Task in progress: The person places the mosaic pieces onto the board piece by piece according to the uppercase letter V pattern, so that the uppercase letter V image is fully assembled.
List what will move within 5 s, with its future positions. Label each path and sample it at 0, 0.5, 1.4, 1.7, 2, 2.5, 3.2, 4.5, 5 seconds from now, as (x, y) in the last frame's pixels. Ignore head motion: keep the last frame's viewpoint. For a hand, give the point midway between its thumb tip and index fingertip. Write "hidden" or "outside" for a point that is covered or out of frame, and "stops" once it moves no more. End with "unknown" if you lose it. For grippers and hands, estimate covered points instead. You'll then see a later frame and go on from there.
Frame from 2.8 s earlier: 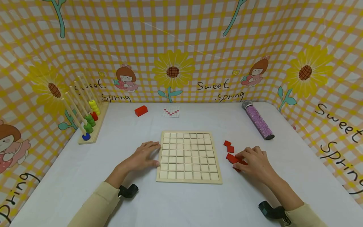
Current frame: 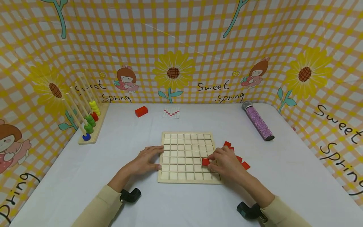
red square mosaic tile: (206, 162) (196, 166) (190, 167) stops
right hand: (217, 161) (207, 165) (201, 167) (201, 167) (201, 167) (206, 164) (232, 161) (255, 167) (256, 166)

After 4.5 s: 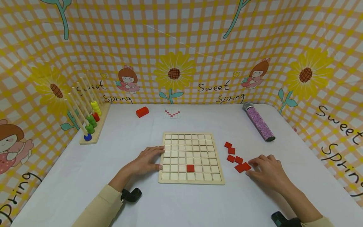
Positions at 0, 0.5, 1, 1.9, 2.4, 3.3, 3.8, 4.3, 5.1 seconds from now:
red square mosaic tile: (246, 166) (246, 165) (245, 165) (243, 163) (228, 160) (193, 163) (185, 162) (182, 161) (181, 161)
right hand: (256, 168) (257, 167) (257, 166) (255, 164) (240, 160) (206, 162) (198, 160) (195, 160) (194, 160)

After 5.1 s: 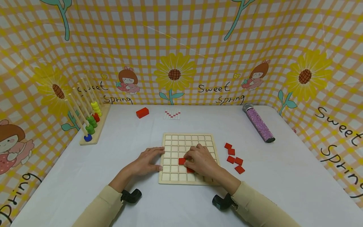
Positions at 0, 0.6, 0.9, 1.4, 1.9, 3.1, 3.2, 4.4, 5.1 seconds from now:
red square mosaic tile: (239, 170) (239, 170) (239, 170) (239, 170) hidden (240, 169) (240, 169) (240, 168) (231, 164)
right hand: (194, 161) (194, 160) (195, 160) (206, 157) (222, 159) (247, 168) (249, 169) (250, 169) (243, 164)

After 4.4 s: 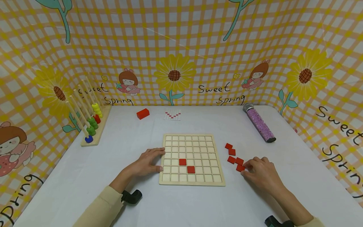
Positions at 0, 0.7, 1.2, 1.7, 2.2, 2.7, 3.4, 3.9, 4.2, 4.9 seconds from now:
red square mosaic tile: (240, 168) (231, 164) (215, 161) (198, 158) (185, 157) (179, 155) (175, 155) stops
right hand: (251, 169) (243, 164) (226, 161) (210, 159) (198, 156) (191, 155) (187, 155) stops

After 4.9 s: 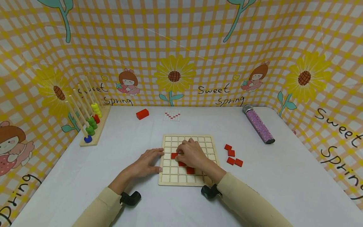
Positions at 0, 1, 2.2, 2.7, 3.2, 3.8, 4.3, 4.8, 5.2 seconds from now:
red square mosaic tile: (239, 163) (239, 163) (239, 163) (239, 162) (239, 163) (239, 162) (236, 161) (216, 157) (199, 155)
right hand: (186, 155) (210, 151) (242, 158) (246, 161) (249, 163) (250, 164) (247, 161) (228, 157) (211, 154)

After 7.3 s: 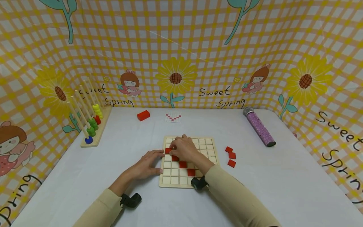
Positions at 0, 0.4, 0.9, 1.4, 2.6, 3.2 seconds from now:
right hand: (180, 150) (180, 151) (183, 149) (199, 149) (238, 159) (241, 163)

